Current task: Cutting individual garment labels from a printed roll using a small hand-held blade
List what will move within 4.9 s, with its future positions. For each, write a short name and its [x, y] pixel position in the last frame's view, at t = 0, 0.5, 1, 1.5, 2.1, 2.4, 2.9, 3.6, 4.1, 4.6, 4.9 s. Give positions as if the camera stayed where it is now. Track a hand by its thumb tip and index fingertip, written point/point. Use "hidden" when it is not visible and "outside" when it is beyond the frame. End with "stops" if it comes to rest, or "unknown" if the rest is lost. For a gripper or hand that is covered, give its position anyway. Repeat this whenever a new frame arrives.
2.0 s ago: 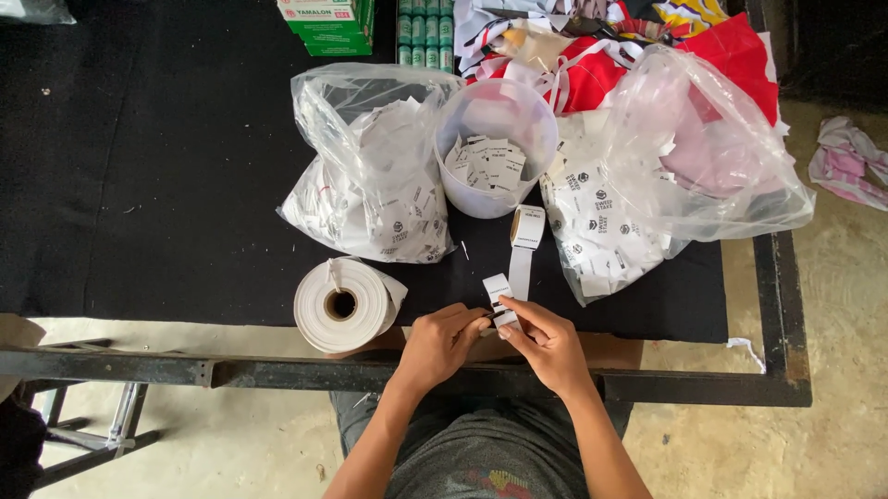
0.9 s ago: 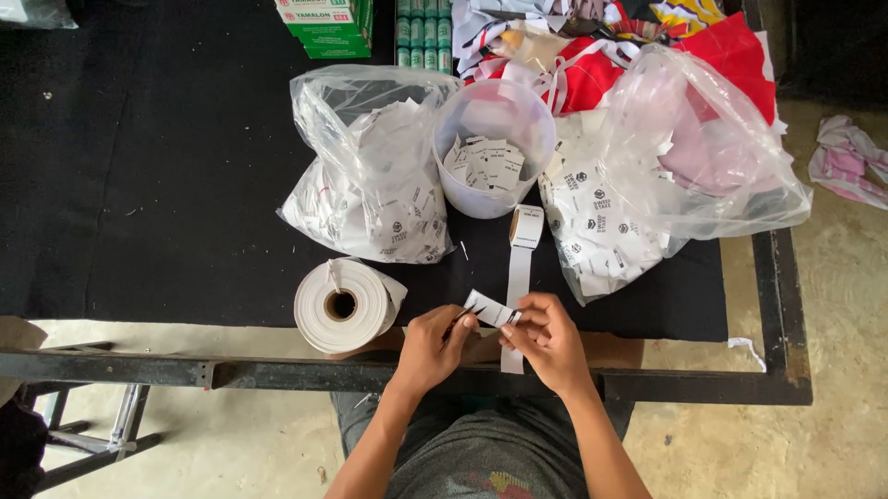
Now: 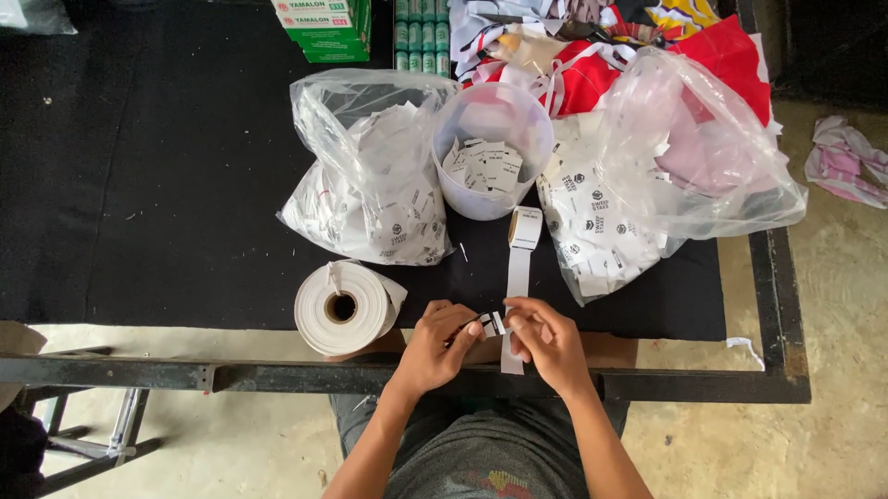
short folded white label piece: [491, 324] [498, 313] [510, 296] [507, 186] [490, 179] hidden hidden hidden hidden hidden hidden
red-handled thread snips: [468, 324] [460, 315] [456, 300] [465, 302] [461, 302] [459, 303] [456, 298] [471, 300] [568, 331] [529, 340] [553, 344]
left hand: [481, 323]/[484, 337] [474, 309]/[476, 325] [459, 301]/[465, 317] [463, 308]/[466, 301] [460, 307]/[464, 299] [459, 307]/[464, 299] [458, 303]/[461, 295] [476, 306]/[489, 282] [488, 323]/[492, 321] [491, 327]/[493, 332] [480, 327]/[501, 300]
right hand: [515, 322]/[505, 305] [520, 311]/[512, 316] [540, 305]/[535, 299] [552, 200]/[555, 197] [494, 157]/[485, 163] [490, 142]/[487, 148] [477, 125]/[458, 114] [466, 333]/[463, 301] [544, 318]/[533, 320] [512, 347]/[506, 341] [524, 349]/[506, 347]

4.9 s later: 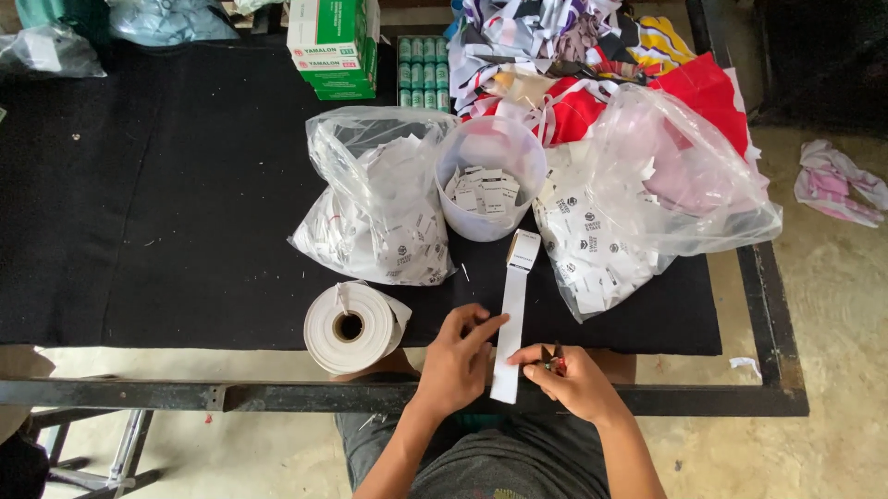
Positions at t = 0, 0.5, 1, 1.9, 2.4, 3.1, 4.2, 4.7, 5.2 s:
red-handled thread snips: [552, 360] [559, 347] [557, 341] [539, 349] [540, 350] [531, 354] stops
left hand: [482, 344]/[501, 317] [508, 361]/[511, 357] [502, 354]/[500, 343] [495, 348]/[489, 334] [493, 346]/[492, 328] [491, 340]/[493, 332] stops
right hand: [525, 366]/[508, 364] [525, 344]/[515, 339] [523, 330]/[520, 322] [510, 342]/[510, 324] [510, 342]/[510, 322] [501, 346]/[496, 335] [501, 341]/[496, 339] [504, 339]/[498, 339] [502, 348]/[499, 345]

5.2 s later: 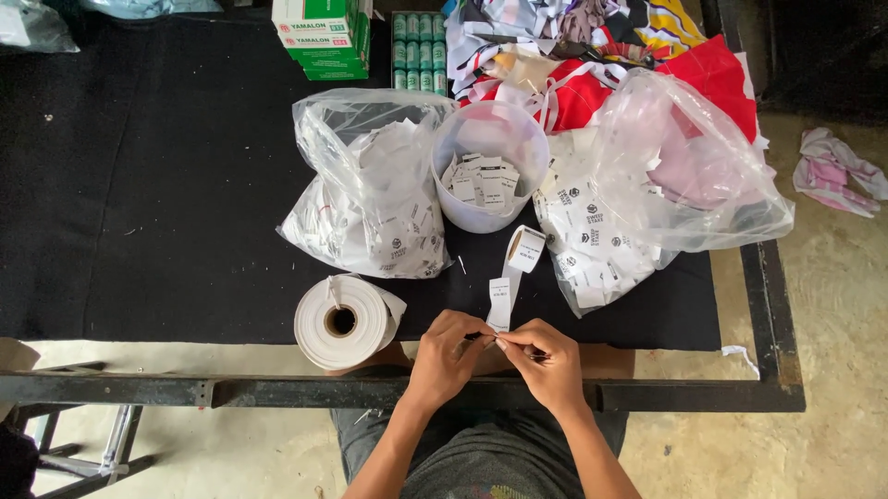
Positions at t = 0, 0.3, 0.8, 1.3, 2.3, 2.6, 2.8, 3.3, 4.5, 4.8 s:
red-handled thread snips: [536, 353] [536, 355] [536, 356] [554, 294] [582, 241] [590, 243] [585, 243] [564, 259] [534, 361] [538, 363]
left hand: [490, 339]/[493, 332] [491, 339]/[491, 336] [491, 341]/[491, 337] [490, 340]/[489, 341] [506, 357]/[505, 355] [502, 355]/[500, 353] [500, 355]/[500, 354] [494, 342]/[495, 339] [491, 344]/[494, 338] [486, 343]/[491, 339]
right hand: [500, 343]/[497, 340] [501, 344]/[496, 340] [499, 348]/[494, 344] [524, 282]/[537, 277] [537, 239]/[552, 260] [547, 239]/[558, 255] [539, 238]/[544, 250] [526, 259]/[530, 265] [505, 346]/[500, 337] [506, 346]/[500, 345]

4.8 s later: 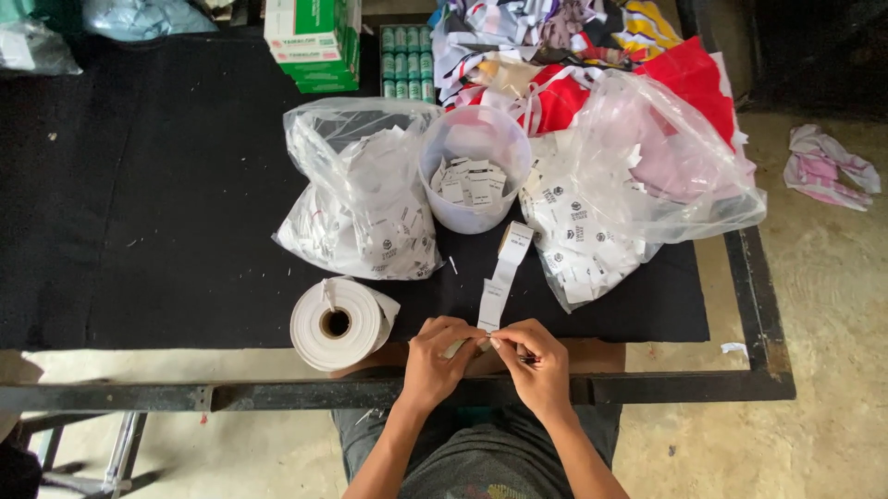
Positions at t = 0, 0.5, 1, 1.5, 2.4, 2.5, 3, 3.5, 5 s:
red-handled thread snips: [527, 356] [535, 352] [511, 328] [495, 345] [509, 324] [512, 322] [521, 323] [510, 323] [508, 322]
left hand: [477, 339]/[482, 335] [489, 341]/[487, 324] [471, 325]/[474, 316] [466, 329]/[476, 310] [469, 322]/[467, 315] [469, 322]/[468, 312] [486, 319]/[489, 308] [488, 325]/[491, 311] [492, 326]/[495, 311]
right hand: [496, 341]/[490, 340] [495, 337]/[494, 336] [526, 331]/[497, 335] [489, 351]/[479, 326] [505, 333]/[492, 321] [512, 331]/[503, 313] [510, 324]/[501, 313] [508, 321]/[500, 319] [505, 323]/[488, 318]

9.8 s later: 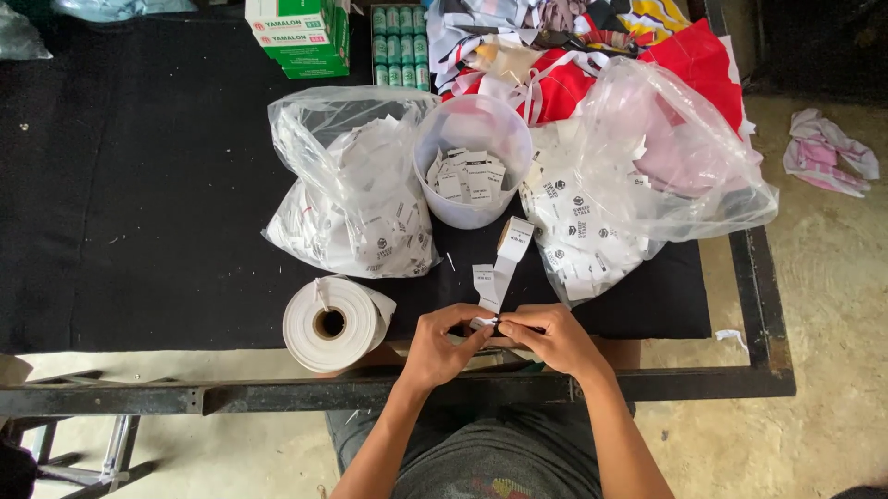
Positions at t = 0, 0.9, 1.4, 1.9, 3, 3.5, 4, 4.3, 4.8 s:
red-handled thread snips: [505, 322] [504, 322] [505, 322] [509, 338] [472, 313] [451, 301] [462, 301] [465, 302] [483, 313]
left hand: [494, 323]/[497, 310] [495, 325]/[497, 312] [483, 317]/[494, 306] [491, 329]/[493, 304] [485, 318]/[489, 311] [456, 301]/[470, 297] [461, 307]/[476, 292] [471, 312]/[473, 298] [491, 323]/[484, 302]
right hand: [504, 324]/[491, 320] [506, 324]/[491, 319] [503, 321]/[489, 315] [501, 323]/[503, 308] [488, 316]/[505, 298] [503, 312]/[498, 298] [505, 315]/[496, 298] [504, 315]/[497, 301] [512, 312]/[504, 299]

